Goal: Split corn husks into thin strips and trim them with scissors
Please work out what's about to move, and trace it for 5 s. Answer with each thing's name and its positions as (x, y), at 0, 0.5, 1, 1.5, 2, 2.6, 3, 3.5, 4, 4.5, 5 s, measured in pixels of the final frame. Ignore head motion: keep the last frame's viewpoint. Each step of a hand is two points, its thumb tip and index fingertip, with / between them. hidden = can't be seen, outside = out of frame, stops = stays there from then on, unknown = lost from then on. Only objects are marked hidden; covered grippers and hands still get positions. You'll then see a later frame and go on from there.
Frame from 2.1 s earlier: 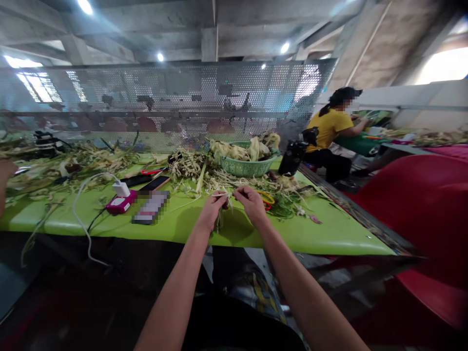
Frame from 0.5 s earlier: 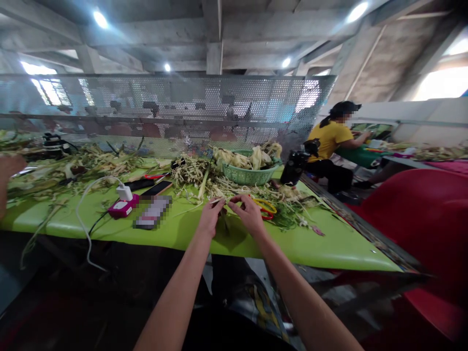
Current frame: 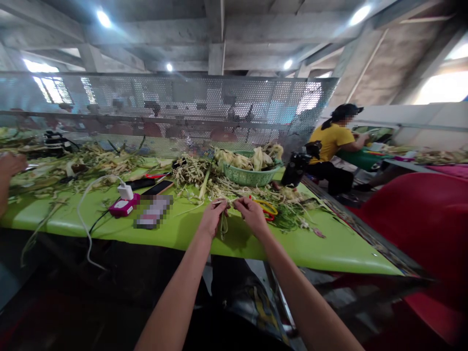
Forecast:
small knotted bundle of corn husk strips: (227, 206) (233, 205) (229, 206) (233, 207) (234, 209) (228, 208) (229, 206) (227, 205) (233, 205) (236, 205) (238, 208)
left hand: (229, 201)/(227, 202) (236, 206)/(233, 206) (233, 208)/(233, 208) (237, 212)/(238, 211) (240, 212)/(241, 210) (230, 203)/(229, 204) (230, 201)/(227, 205) (231, 202)/(231, 207) (235, 209)/(236, 202) (239, 211)/(234, 205) (240, 217)/(240, 217)
right hand: (234, 202)/(234, 205) (239, 200)/(241, 204) (232, 205)/(230, 204) (234, 201)/(236, 203) (238, 201)/(240, 203) (234, 203)/(236, 203) (234, 202)/(237, 205) (232, 207)/(231, 203) (235, 204)/(239, 200) (240, 202)/(239, 203) (242, 202)/(243, 204)

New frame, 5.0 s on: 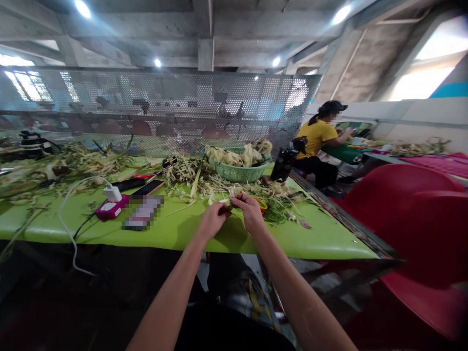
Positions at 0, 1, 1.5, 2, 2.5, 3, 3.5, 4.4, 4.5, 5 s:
small knotted bundle of corn husk strips: (229, 204) (224, 204) (224, 205) (224, 205) (223, 204) (229, 206) (225, 202) (217, 202) stops
left hand: (231, 213)/(230, 213) (227, 204)/(224, 203) (227, 204)/(225, 204) (227, 205)/(225, 204) (226, 205)/(221, 201) (233, 211)/(228, 210) (227, 203)/(224, 200) (218, 197)/(216, 200) stops
right hand: (232, 199)/(234, 200) (227, 200)/(228, 200) (227, 201)/(228, 200) (227, 200)/(230, 201) (225, 201)/(227, 199) (233, 196)/(235, 198) (227, 200)/(229, 200) (219, 206)/(221, 204) (220, 208)/(220, 206) (222, 207)/(222, 202)

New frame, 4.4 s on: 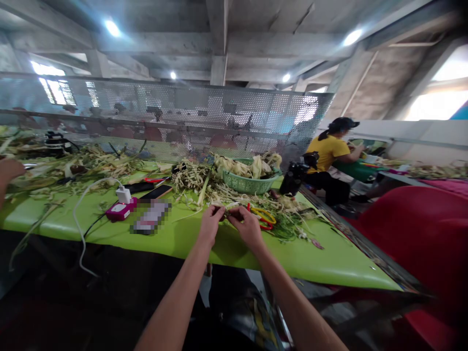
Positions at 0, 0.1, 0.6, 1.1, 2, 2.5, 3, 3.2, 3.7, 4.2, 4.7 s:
small knotted bundle of corn husk strips: (225, 213) (224, 214) (227, 213) (226, 213) (226, 213) (223, 214) (226, 211) (228, 207) (234, 189) (237, 195) (239, 198)
left hand: (226, 207)/(224, 210) (225, 207)/(223, 213) (225, 207)/(223, 211) (226, 208)/(226, 214) (225, 207)/(223, 211) (220, 206)/(217, 211) (224, 204)/(222, 208) (229, 199)/(227, 203) (239, 190)/(238, 193) (238, 197)/(236, 198) (240, 200)/(236, 200)
right hand: (227, 217)/(229, 215) (228, 219)/(228, 217) (230, 218)/(230, 213) (231, 216)/(229, 212) (230, 217)/(230, 213) (229, 217)/(228, 215) (229, 215)/(230, 215) (228, 211)/(230, 212) (239, 188)/(238, 188) (241, 192)/(242, 195) (239, 195)/(242, 200)

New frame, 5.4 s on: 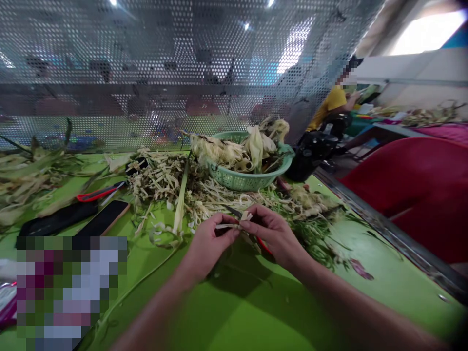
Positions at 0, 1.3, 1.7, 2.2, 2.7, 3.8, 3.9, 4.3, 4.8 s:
small knotted bundle of corn husk strips: (241, 224) (246, 225) (246, 221) (251, 217) (257, 219) (236, 223) (237, 223) (246, 228) (238, 216)
left hand: (241, 231)/(237, 227) (241, 235)/(241, 237) (239, 231)/(242, 229) (239, 236)/(241, 235) (247, 243)/(243, 246) (243, 223)/(234, 220) (242, 222)/(234, 220) (249, 234)/(248, 231) (238, 217)/(230, 215)
right hand: (242, 223)/(246, 223) (249, 214)/(253, 218) (251, 215)/(254, 218) (257, 208)/(263, 211) (260, 208)/(264, 213) (245, 229)/(248, 227) (245, 229)/(248, 229) (250, 226)/(251, 224) (248, 225)/(244, 217)

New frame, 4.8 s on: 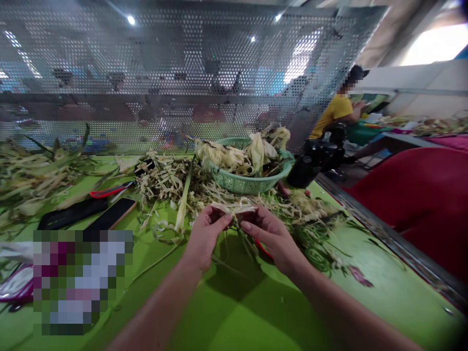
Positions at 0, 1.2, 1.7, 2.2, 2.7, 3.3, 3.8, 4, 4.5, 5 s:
small knotted bundle of corn husk strips: (235, 214) (230, 218) (231, 220) (228, 217) (230, 215) (230, 218) (226, 215) (226, 216) (224, 218) (236, 219)
left hand: (235, 214)/(228, 213) (230, 212)/(229, 217) (232, 216)/(228, 219) (228, 212)/(227, 220) (231, 214)/(229, 227) (228, 213)/(228, 228) (224, 207)/(234, 210) (224, 207)/(233, 209) (221, 205)/(229, 211) (237, 219)/(235, 236)
right hand: (244, 222)/(242, 216) (238, 230)/(238, 229) (237, 231)/(235, 227) (235, 228)/(233, 227) (234, 229)/(233, 231) (241, 225)/(240, 224) (232, 227)/(233, 222) (228, 232)/(232, 232) (229, 235)/(230, 236) (244, 222)/(241, 216)

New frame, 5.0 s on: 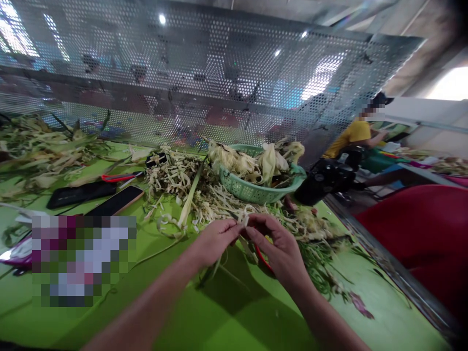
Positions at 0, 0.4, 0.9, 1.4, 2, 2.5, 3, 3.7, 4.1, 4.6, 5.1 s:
left hand: (244, 224)/(239, 241) (247, 233)/(245, 235) (247, 234)/(248, 232) (242, 224)/(237, 220) (245, 224)/(239, 223) (241, 222)/(236, 225) (243, 220)/(241, 223) (245, 226)/(242, 225) (247, 230)/(249, 231) (248, 235)/(246, 234) (243, 233)/(242, 230)
right hand: (250, 228)/(247, 222) (252, 228)/(253, 230) (255, 226)/(255, 227) (245, 230)/(246, 231) (246, 232)/(248, 232) (248, 239)/(245, 236) (247, 232)/(248, 232) (250, 231)/(250, 233) (251, 230)/(253, 228) (252, 230)/(252, 229) (246, 229)/(249, 229)

